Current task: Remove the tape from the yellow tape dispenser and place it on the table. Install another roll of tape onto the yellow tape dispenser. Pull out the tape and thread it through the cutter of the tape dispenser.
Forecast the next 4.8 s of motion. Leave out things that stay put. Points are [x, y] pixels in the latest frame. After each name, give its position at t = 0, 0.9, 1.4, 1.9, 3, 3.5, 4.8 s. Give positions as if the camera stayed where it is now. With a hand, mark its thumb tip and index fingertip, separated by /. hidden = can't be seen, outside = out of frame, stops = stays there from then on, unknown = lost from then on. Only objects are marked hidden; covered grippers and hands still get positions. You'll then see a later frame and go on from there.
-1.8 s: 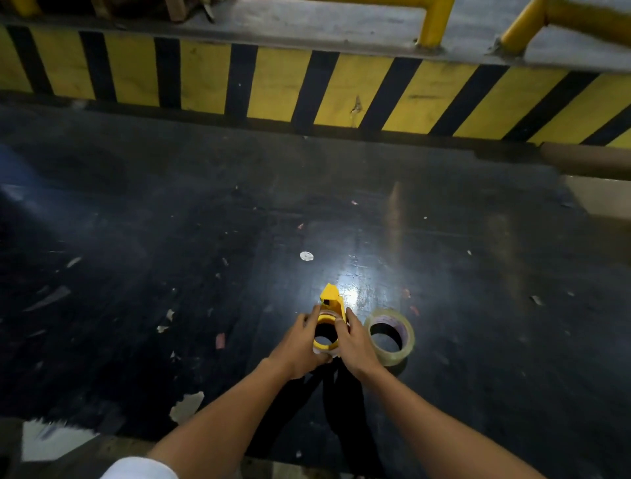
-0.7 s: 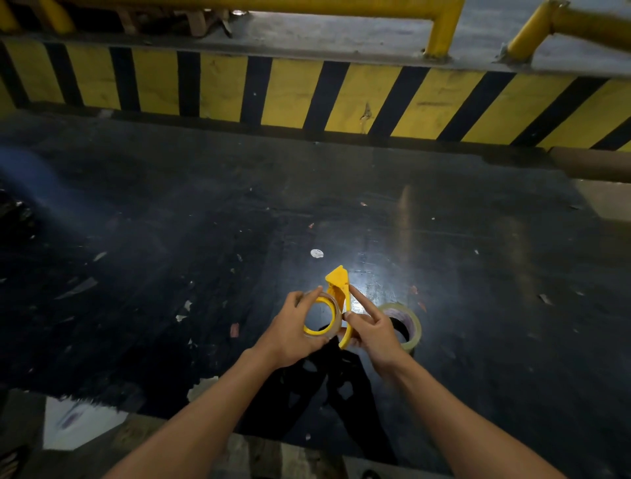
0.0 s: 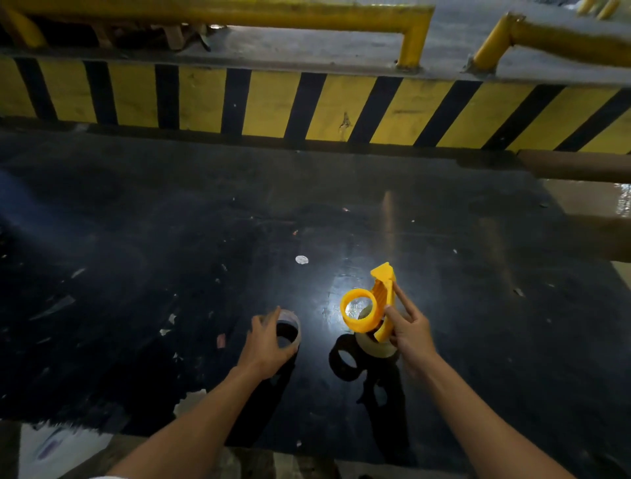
yellow tape dispenser: [375, 301] [455, 329] [450, 337] [421, 322] [400, 307] [418, 284] [379, 288]
full clear tape roll: [377, 343] [395, 326] [395, 323] [405, 318] [385, 315] [411, 292] [397, 315]
left hand: [300, 343]/[275, 307] [393, 349]/[400, 311] [400, 343]/[401, 315] [406, 338]/[409, 300] [404, 320]/[386, 289] [403, 296]/[401, 259] [398, 325]/[374, 259]
right hand: [383, 306]/[392, 282] [464, 335]/[474, 315] [456, 341]/[466, 323] [422, 330]/[431, 308] [403, 321]/[407, 301] [407, 299]/[418, 273] [385, 302]/[382, 282]

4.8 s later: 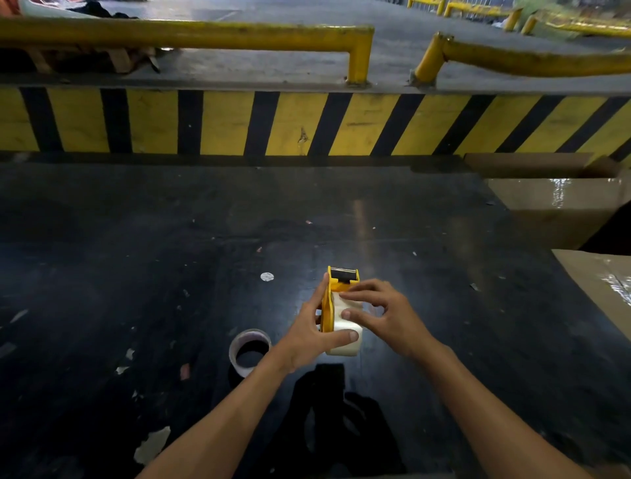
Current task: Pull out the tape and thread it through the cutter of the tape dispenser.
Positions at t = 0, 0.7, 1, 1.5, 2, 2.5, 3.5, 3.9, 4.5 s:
yellow tape dispenser: [336, 299] [337, 300] [338, 295] [334, 287] [345, 289] [336, 290] [340, 307] [345, 307] [354, 325]
full clear tape roll: [346, 327] [348, 328] [347, 322] [349, 313] [352, 320] [344, 321] [341, 343] [346, 343] [354, 361]
left hand: [358, 334]/[331, 271] [360, 345]/[331, 275] [357, 340]/[334, 271] [362, 305]/[327, 254] [361, 318]/[342, 259] [353, 319]/[332, 261] [351, 342]/[335, 280] [356, 349]/[344, 281] [361, 372]/[352, 299]
right hand: [343, 313]/[339, 293] [359, 263]/[357, 272] [355, 257]/[357, 267] [340, 254]/[343, 260] [361, 250]/[363, 258] [356, 251]/[357, 259] [352, 265]/[352, 268] [357, 263]/[359, 272] [366, 291]/[363, 298]

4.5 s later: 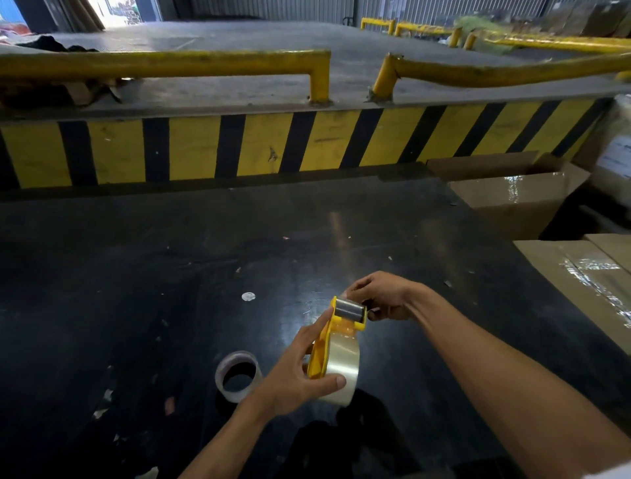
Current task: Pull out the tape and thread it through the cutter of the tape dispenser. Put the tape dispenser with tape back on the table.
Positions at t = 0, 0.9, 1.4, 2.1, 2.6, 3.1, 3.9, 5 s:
yellow tape dispenser: [336, 333] [325, 307] [326, 307] [316, 320] [326, 337] [331, 332] [326, 328] [337, 294]
full clear tape roll: [339, 368] [315, 330] [321, 336] [311, 335] [304, 335] hidden hidden [307, 308]
left hand: [347, 378]/[332, 308] [292, 321]/[292, 285] [314, 310]/[311, 278] [309, 336]/[311, 300] [315, 353]/[316, 313] [325, 348]/[331, 308] [327, 332]/[328, 300] [336, 322]/[322, 277]
right hand: [346, 298]/[343, 306] [327, 332]/[335, 287] [324, 331]/[330, 293] [349, 271]/[336, 288] [331, 294]/[328, 299] [335, 276]/[333, 280] [335, 280]/[331, 284] [328, 290]/[347, 265]

